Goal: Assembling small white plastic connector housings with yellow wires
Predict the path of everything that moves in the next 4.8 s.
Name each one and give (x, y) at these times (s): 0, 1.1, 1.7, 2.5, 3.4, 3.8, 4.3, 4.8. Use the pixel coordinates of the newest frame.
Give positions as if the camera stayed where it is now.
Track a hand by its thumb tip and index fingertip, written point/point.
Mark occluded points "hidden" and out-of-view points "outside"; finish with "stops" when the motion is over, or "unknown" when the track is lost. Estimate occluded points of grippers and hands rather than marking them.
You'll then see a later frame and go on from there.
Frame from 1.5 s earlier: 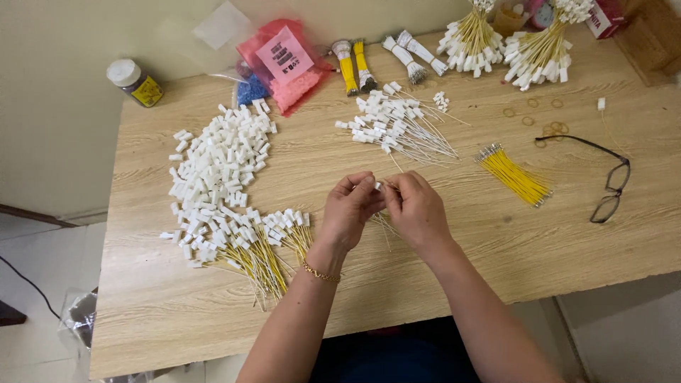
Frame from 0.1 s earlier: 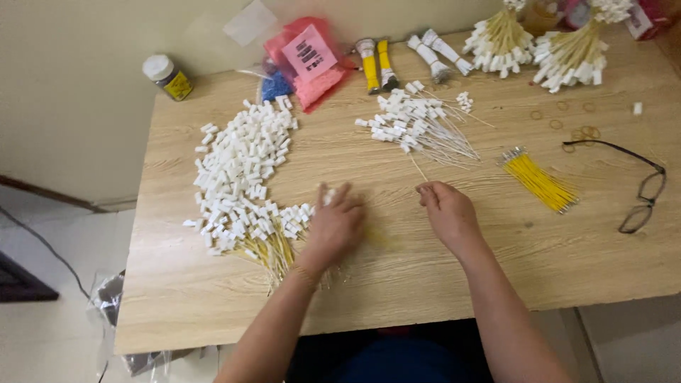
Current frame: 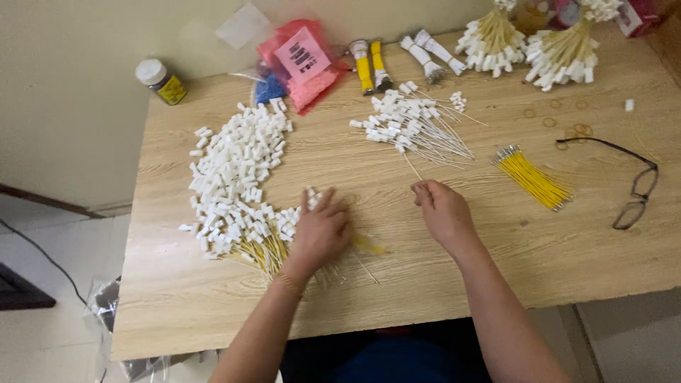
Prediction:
bunch of yellow and white wires with connectors: (343, 236) (318, 231) stops
white connector with wire: hidden hidden hidden hidden (389, 201) (390, 201) (394, 205) (396, 214)
white connector with wire: hidden (360, 148) (360, 185) (389, 202) stops
white connector with wire: hidden hidden (380, 156) (377, 166) (371, 175) stops
left hand: (348, 228)/(348, 223) (389, 166)/(388, 167) (388, 201)/(391, 199) (377, 165)/(378, 160) (382, 198)/(379, 181) (382, 197)/(379, 186) (384, 199)/(382, 191) (392, 212)/(388, 207)
right hand: (419, 186)/(415, 190) (434, 178)/(430, 175) (416, 191)/(415, 190) (436, 194)/(434, 193) (405, 205)/(407, 206) (401, 209)/(404, 208) (404, 211)/(406, 211) (405, 218)/(409, 223)

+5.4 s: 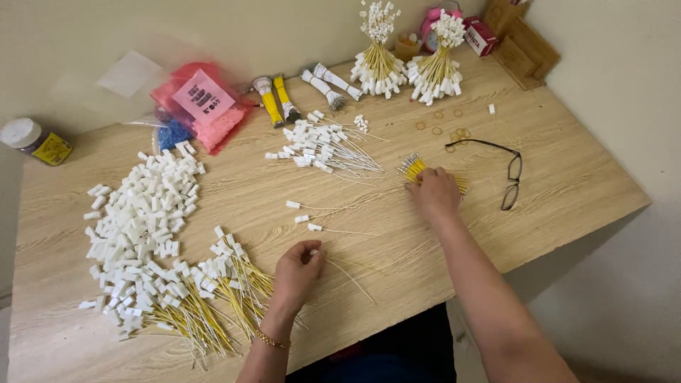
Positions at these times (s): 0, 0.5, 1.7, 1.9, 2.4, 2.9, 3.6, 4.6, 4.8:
white connector with wire: (322, 256) (321, 265) (312, 278) (308, 281) (298, 287) stops
small bunch of yellow wires: hidden (417, 178) (430, 155) (410, 172) (358, 219) (350, 223) (341, 224) stops
left hand: (324, 260)/(320, 249) (322, 256)/(322, 252) (325, 258)/(324, 253) (315, 243)/(308, 237) (314, 237)/(308, 227) (323, 238)/(320, 229) (318, 230)/(320, 229) (308, 227)/(314, 222) (309, 227)/(314, 223)
right hand: (411, 185)/(420, 180) (412, 184)/(421, 187) (433, 156)/(434, 155) (410, 176)/(410, 179) (345, 225)/(346, 223) (335, 232)/(337, 231) (325, 234)/(327, 233) (335, 234)/(337, 240) (331, 235)/(333, 241)

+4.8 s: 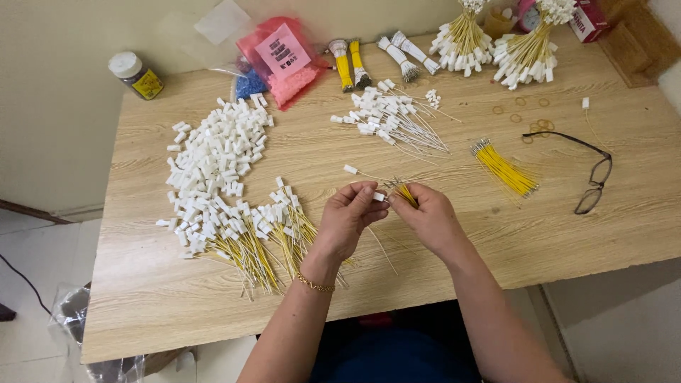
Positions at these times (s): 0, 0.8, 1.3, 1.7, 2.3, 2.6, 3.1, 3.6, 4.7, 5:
white connector with wire: (379, 197) (384, 198) (385, 209) stops
white connector with wire: (358, 184) (358, 184) (358, 184) (358, 184) (363, 188) (367, 186) (390, 190) (387, 186) (384, 189) (383, 190)
small bunch of yellow wires: (404, 191) (401, 196) (421, 175) (409, 185) (409, 190) (416, 191) (409, 190) (403, 182) (406, 192) (407, 190)
left hand: (370, 188)/(375, 187) (376, 194)/(378, 194) (360, 189)/(356, 183) (356, 174)/(354, 165) (362, 194)/(361, 188) (363, 184)/(363, 179) (385, 188)/(386, 187) (382, 185)/(383, 185) (375, 181)/(380, 182) (373, 182)/(377, 185)
right hand: (393, 199)/(393, 205) (393, 202)/(397, 213) (419, 182)/(411, 182) (406, 190)/(405, 192) (403, 192)/(402, 195) (404, 195)/(404, 195) (395, 193)/(396, 197) (397, 185)/(394, 194) (394, 197)/(398, 192) (394, 194)/(395, 194)

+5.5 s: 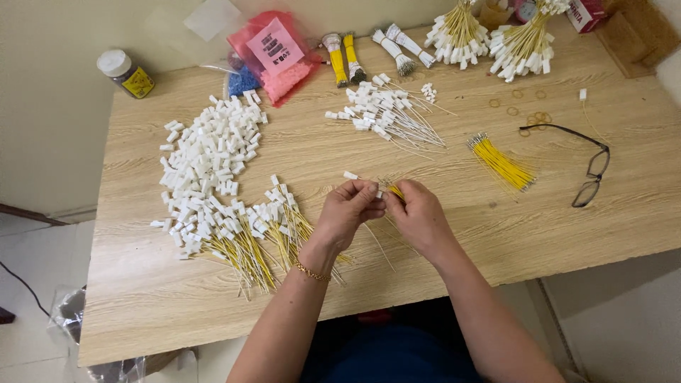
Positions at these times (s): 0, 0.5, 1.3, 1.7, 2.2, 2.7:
white connector with wire: (351, 176) (354, 178) (370, 178) (372, 181) (372, 179) (377, 183)
small bunch of yellow wires: (396, 190) (391, 193) (408, 182) stops
left hand: (376, 185)/(376, 189) (353, 184)/(357, 171) (369, 185)/(371, 170) (362, 173)/(373, 172) (361, 169)/(372, 170) (368, 176)/(377, 176)
right hand: (387, 197)/(391, 200) (383, 200)/(386, 210) (390, 183)/(391, 180) (393, 178)/(396, 181) (395, 181)/(398, 185) (392, 183)/(398, 189)

